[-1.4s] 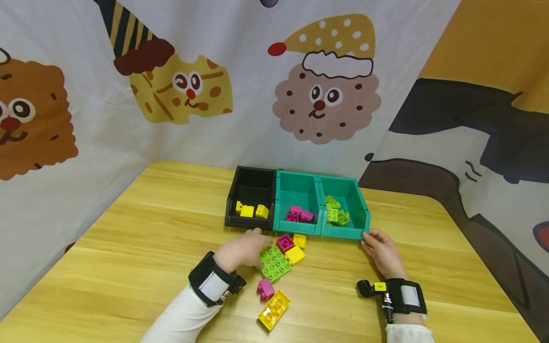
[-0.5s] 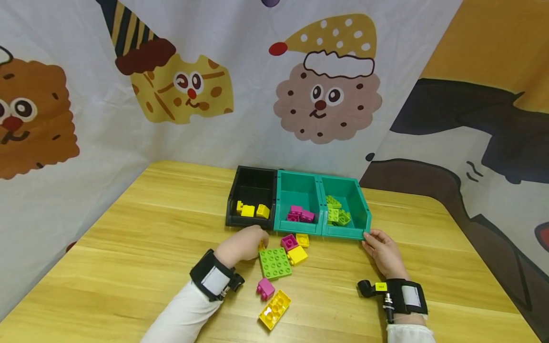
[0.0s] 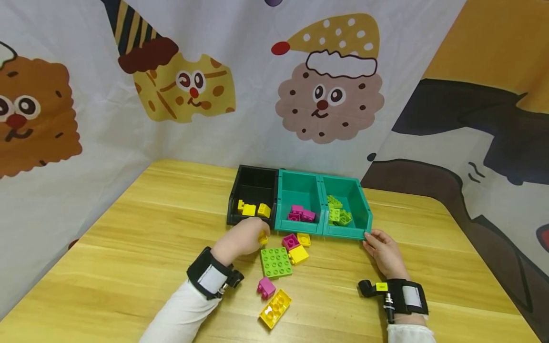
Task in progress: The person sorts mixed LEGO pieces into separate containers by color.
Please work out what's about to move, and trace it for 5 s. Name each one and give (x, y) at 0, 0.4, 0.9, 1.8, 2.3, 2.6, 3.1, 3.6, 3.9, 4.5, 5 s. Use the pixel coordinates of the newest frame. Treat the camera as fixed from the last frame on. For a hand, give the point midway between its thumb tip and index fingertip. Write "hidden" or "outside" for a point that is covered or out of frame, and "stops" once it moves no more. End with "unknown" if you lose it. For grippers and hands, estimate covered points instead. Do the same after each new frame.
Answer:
small yellow brick: (263, 239) (264, 226) (255, 205) (263, 192) (259, 199) stops
left hand: (268, 241) (268, 228) (264, 205) (267, 193) (261, 198) (263, 198) (273, 189) (277, 208) (278, 221) (283, 252) (284, 287)

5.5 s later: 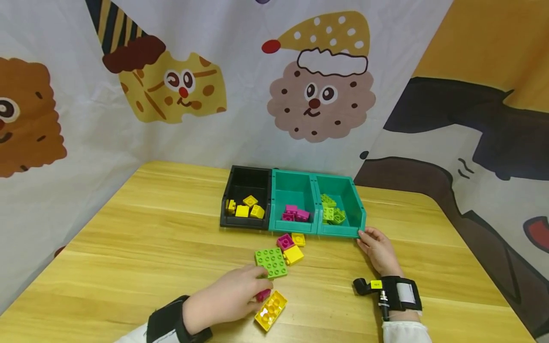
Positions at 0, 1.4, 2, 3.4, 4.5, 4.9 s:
small magenta brick: (263, 294) (265, 282) (271, 243) hidden hidden hidden
left hand: (272, 301) (271, 286) (279, 243) (298, 203) stops

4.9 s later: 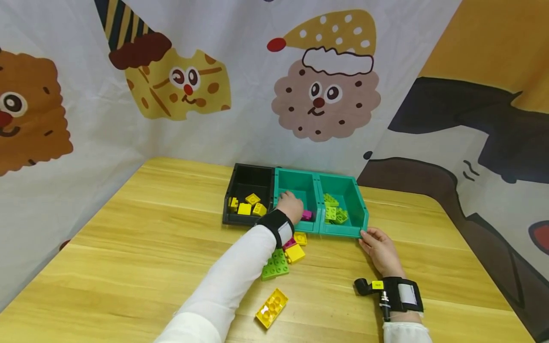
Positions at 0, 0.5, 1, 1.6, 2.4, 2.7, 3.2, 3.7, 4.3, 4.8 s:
long yellow brick: (271, 309) (271, 309) (271, 309) (271, 309) (271, 309) (275, 311) (275, 312) (278, 309) (278, 286) (273, 238)
left hand: (301, 205) (303, 206) (313, 202) (312, 235) (294, 315) (290, 327) (281, 332) (284, 322) (288, 296) (287, 243)

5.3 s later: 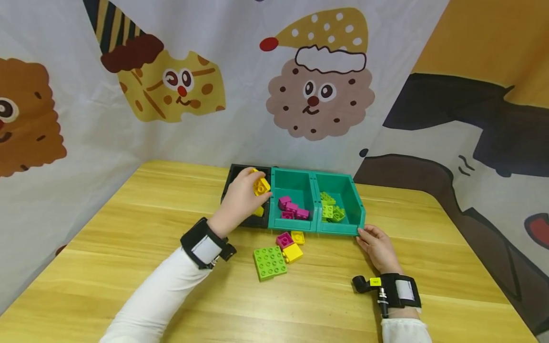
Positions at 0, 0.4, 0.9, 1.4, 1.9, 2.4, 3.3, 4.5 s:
long yellow brick: (260, 185) (250, 188) (250, 195) stops
left hand: (270, 186) (256, 186) (254, 193) (252, 198) (253, 194) (278, 197) (283, 246) (277, 268)

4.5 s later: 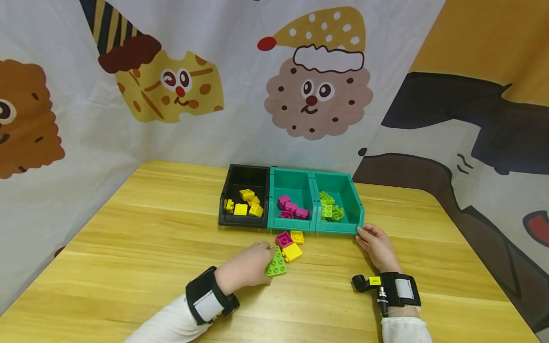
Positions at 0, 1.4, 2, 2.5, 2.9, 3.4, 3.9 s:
long lime green brick: (270, 268) (272, 260) (293, 235) (313, 209) (326, 205) (332, 200) (331, 196)
left hand: (276, 268) (280, 264) (304, 237) (323, 210) (335, 206) (340, 209) (339, 204)

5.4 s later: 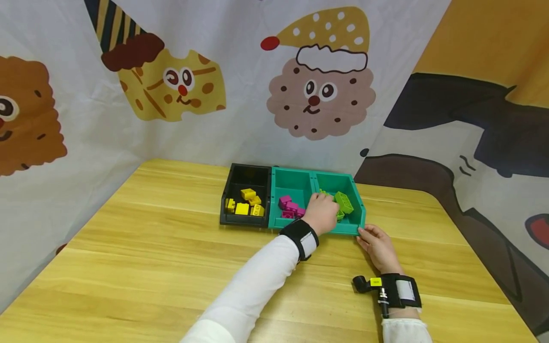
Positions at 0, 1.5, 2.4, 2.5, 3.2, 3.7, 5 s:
left hand: (338, 216) (298, 233) (285, 260) (285, 261) (283, 267) stops

